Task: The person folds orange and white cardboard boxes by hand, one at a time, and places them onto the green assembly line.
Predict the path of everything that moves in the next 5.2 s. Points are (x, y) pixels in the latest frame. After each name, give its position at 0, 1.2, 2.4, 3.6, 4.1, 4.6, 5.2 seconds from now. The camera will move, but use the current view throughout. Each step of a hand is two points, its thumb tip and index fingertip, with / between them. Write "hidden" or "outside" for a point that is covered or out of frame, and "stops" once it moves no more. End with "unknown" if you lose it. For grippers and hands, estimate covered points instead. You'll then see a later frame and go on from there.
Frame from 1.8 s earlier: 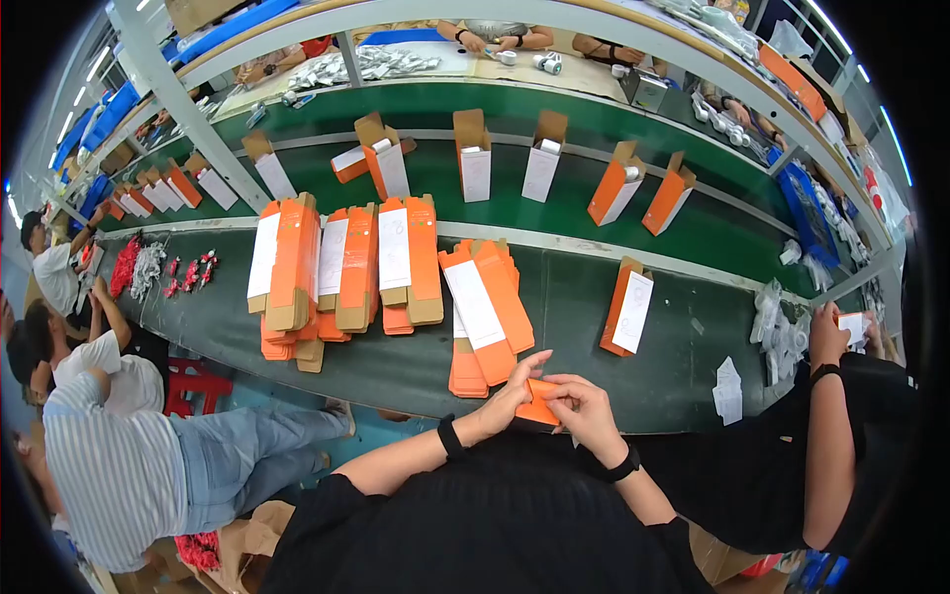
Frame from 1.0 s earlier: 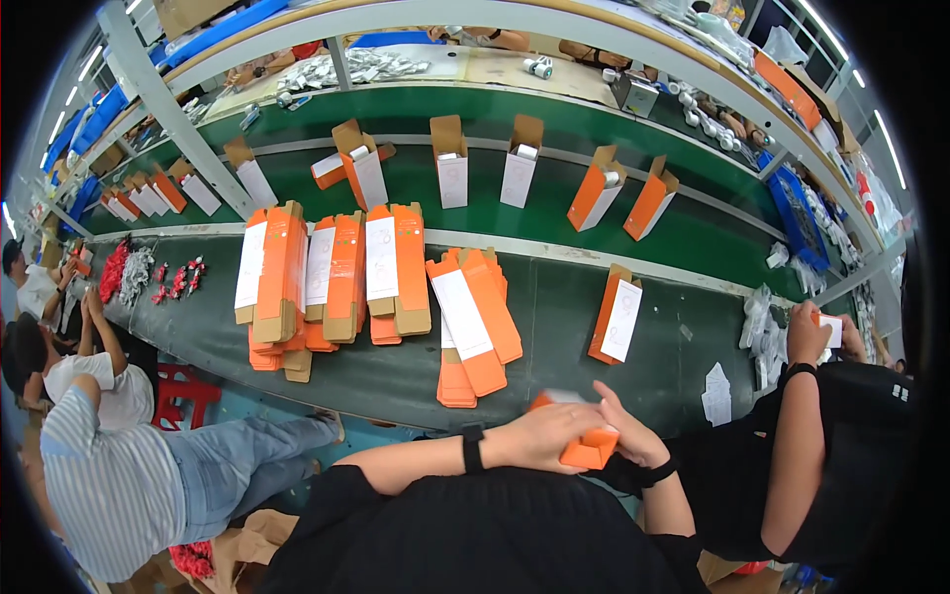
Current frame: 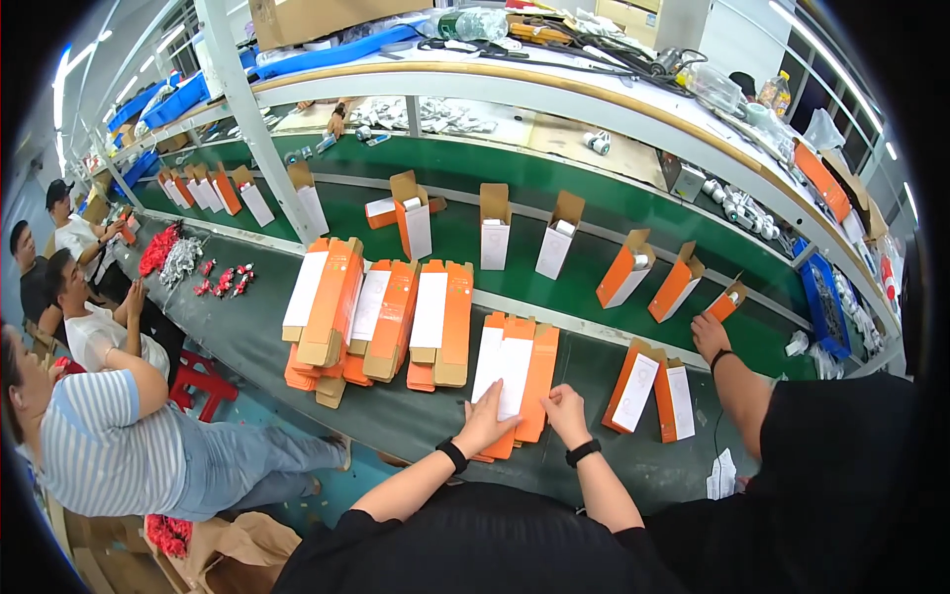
orange and white cardboard box: (524, 374) (506, 379) (488, 465) (463, 467) (501, 442) (472, 450) (461, 444)
left hand: (521, 422)/(498, 381) (509, 390)/(483, 360) (515, 497)/(525, 424) (497, 487)/(517, 434) (528, 456)/(513, 404) (471, 434)/(489, 399) (474, 432)/(489, 393)
right hand: (544, 397)/(552, 397) (535, 404)/(538, 405) (539, 443)/(532, 433) (548, 460)/(544, 452) (544, 431)/(545, 392) (514, 430)/(508, 413) (495, 427)/(494, 424)

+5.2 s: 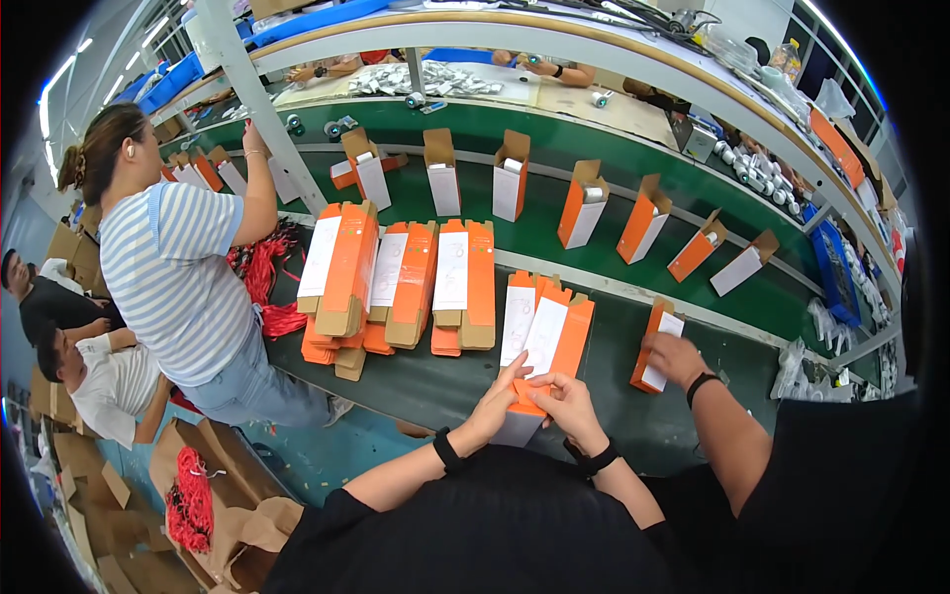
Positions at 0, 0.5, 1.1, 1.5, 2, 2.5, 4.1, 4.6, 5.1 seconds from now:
orange and white cardboard box: (524, 408) (528, 403) (652, 378) (664, 386) stops
orange and white cardboard box: (555, 336) (555, 336) (555, 336) (557, 340) (530, 394) (508, 419) (515, 396) (521, 373) (525, 366)
left hand: (514, 396)/(525, 354) (530, 436)/(527, 389) (553, 391)/(540, 337) (542, 392)/(525, 343) (550, 422)/(517, 343) (555, 439)/(527, 354) (516, 365)/(528, 337) (524, 353)/(537, 337) (541, 356)/(533, 328)
right hand: (534, 390)/(532, 386) (533, 405)/(541, 399) (664, 377)/(667, 359) (568, 357)/(570, 350) (589, 363)/(580, 375) (587, 397)/(569, 414) (553, 359)/(546, 354) (537, 362)/(534, 347) (525, 370)/(526, 357)

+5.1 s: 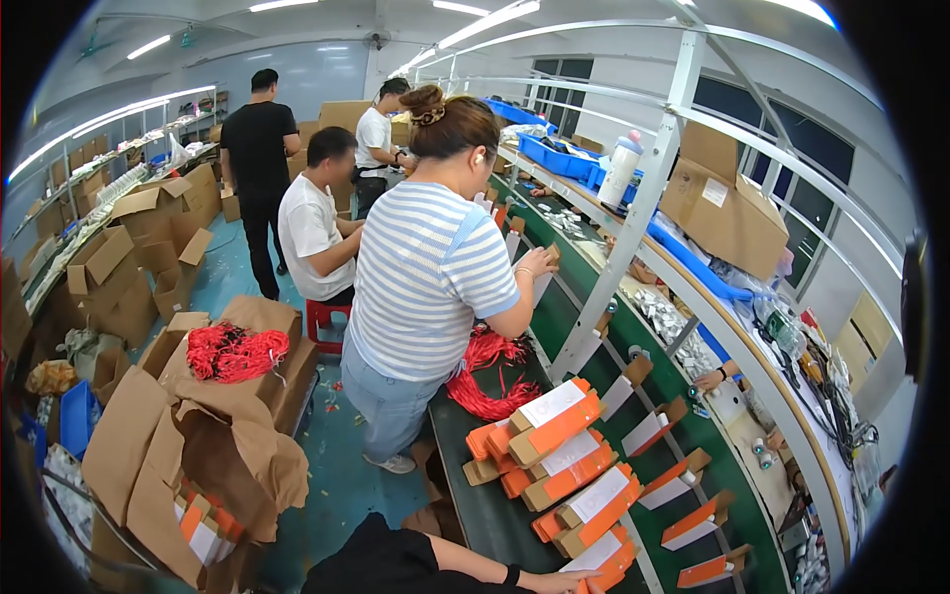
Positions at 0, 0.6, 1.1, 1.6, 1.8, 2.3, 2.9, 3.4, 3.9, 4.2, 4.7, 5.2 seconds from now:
orange and white cardboard box: (585, 585) outside outside outside stops
orange and white cardboard box: (604, 554) (604, 554) (604, 554) (598, 576) (592, 574) (613, 589) outside outside outside outside outside outside
left hand: (587, 589)/(598, 570) outside outside outside/(564, 591) outside/(561, 588) outside/(602, 569) outside outside outside outside outside outside
right hand: (583, 587)/(588, 581) outside outside outside outside outside outside outside outside outside outside outside

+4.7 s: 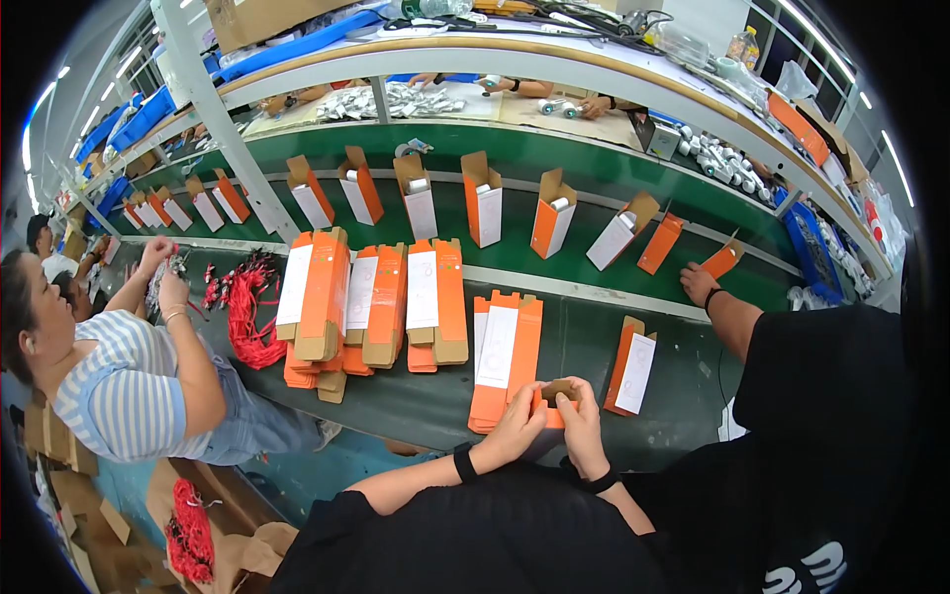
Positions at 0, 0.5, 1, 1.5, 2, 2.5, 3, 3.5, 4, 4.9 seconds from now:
orange and white cardboard box: (551, 411) (542, 413) (546, 411) (561, 417) (613, 416) (709, 390) stops
orange and white cardboard box: (508, 350) (508, 350) (508, 350) (508, 350) (508, 350) (508, 350) (549, 372) (560, 399) (581, 391) (594, 404)
left hand: (543, 408)/(542, 383) (533, 405)/(533, 364) (538, 409)/(550, 367) (564, 435)/(564, 383) (597, 453)/(624, 420) (534, 403)/(515, 358) (566, 400)/(531, 340) (569, 435)/(566, 368) (582, 414)/(565, 372) (581, 391)/(591, 378)
right hand: (564, 397)/(561, 383) (558, 406)/(559, 376) (557, 406)/(551, 386) (571, 401)/(577, 390) (629, 411)/(620, 394) (573, 364)/(582, 353) (561, 408)/(557, 395) (606, 387)/(593, 398) (612, 377)/(611, 360) (606, 395)/(613, 379)

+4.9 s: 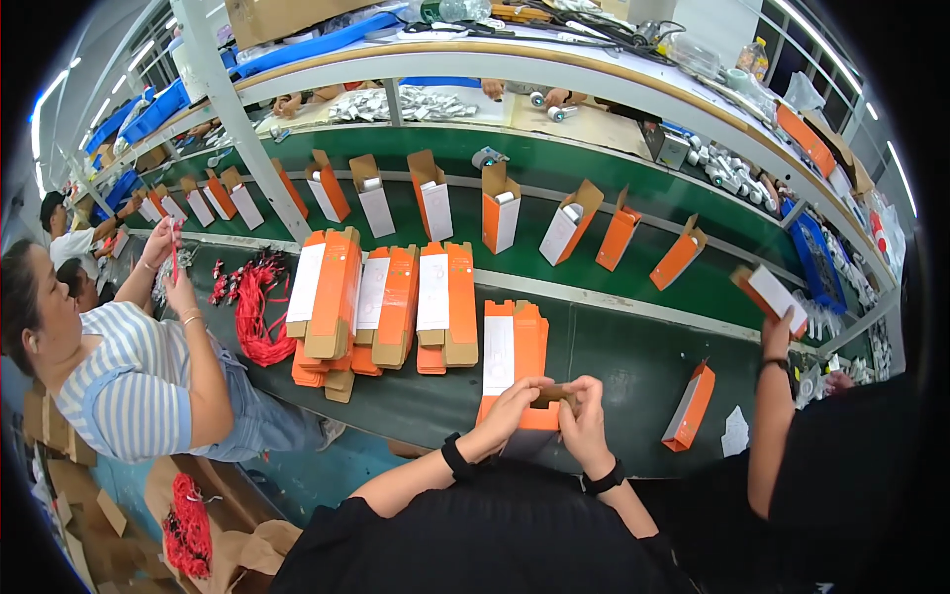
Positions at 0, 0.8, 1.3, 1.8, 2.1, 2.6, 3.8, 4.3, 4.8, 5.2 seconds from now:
orange and white cardboard box: (545, 411) (553, 416) (551, 428) (556, 424) (560, 423) (571, 426) (702, 388) stops
orange and white cardboard box: (512, 347) (512, 347) (512, 347) (512, 347) (512, 347) (512, 347) (535, 364) (554, 388) (555, 412) (548, 405)
left hand: (533, 397)/(547, 384) (536, 413)/(549, 387) (543, 404)/(545, 377) (549, 422)/(552, 378) (542, 438)/(551, 389) (563, 453)/(569, 407) (535, 406)/(510, 365) (572, 424)/(549, 358) (570, 452)/(573, 387) (560, 422)/(553, 379)
right hand: (560, 403)/(567, 386) (559, 417)/(572, 403) (562, 421)/(562, 392) (566, 414)/(560, 404) (562, 419)/(556, 407) (569, 419)/(579, 411) (557, 384)/(564, 378) (600, 396)/(591, 393) (604, 405)/(599, 396) (604, 396)/(609, 370)

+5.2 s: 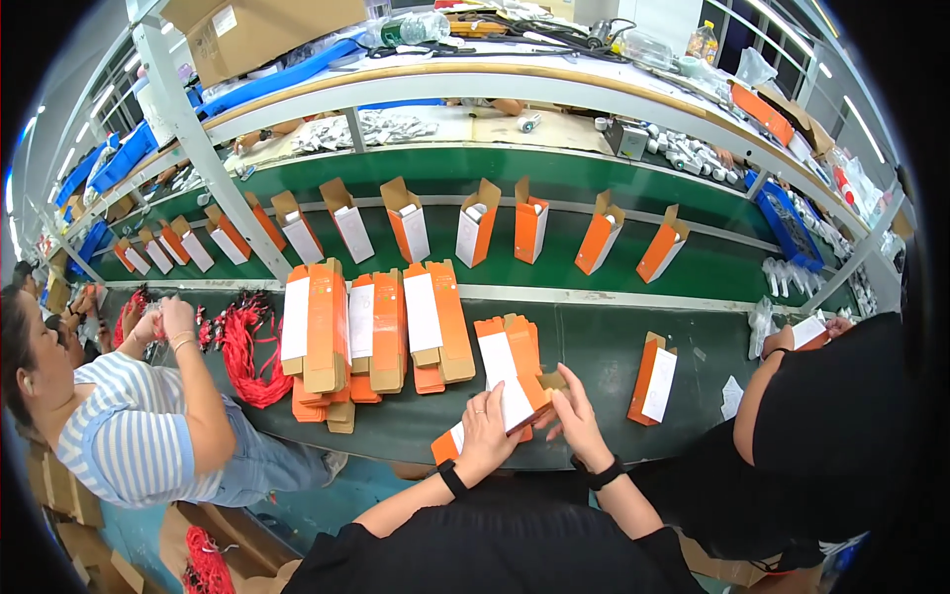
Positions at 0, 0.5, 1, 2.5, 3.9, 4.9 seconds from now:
orange and white cardboard box: (505, 411) (520, 405) (520, 415) (537, 428) (618, 446) (610, 346)
left hand: (518, 427)/(500, 384) (527, 424)/(497, 388) (516, 397)/(516, 380) (521, 415)/(526, 383) (621, 463)/(629, 425) (543, 416)/(519, 377)
right hand: (554, 396)/(560, 369) (536, 398)/(548, 359) (528, 407)/(540, 378) (553, 417)/(542, 398) (631, 412)/(622, 397) (551, 394)/(568, 383)

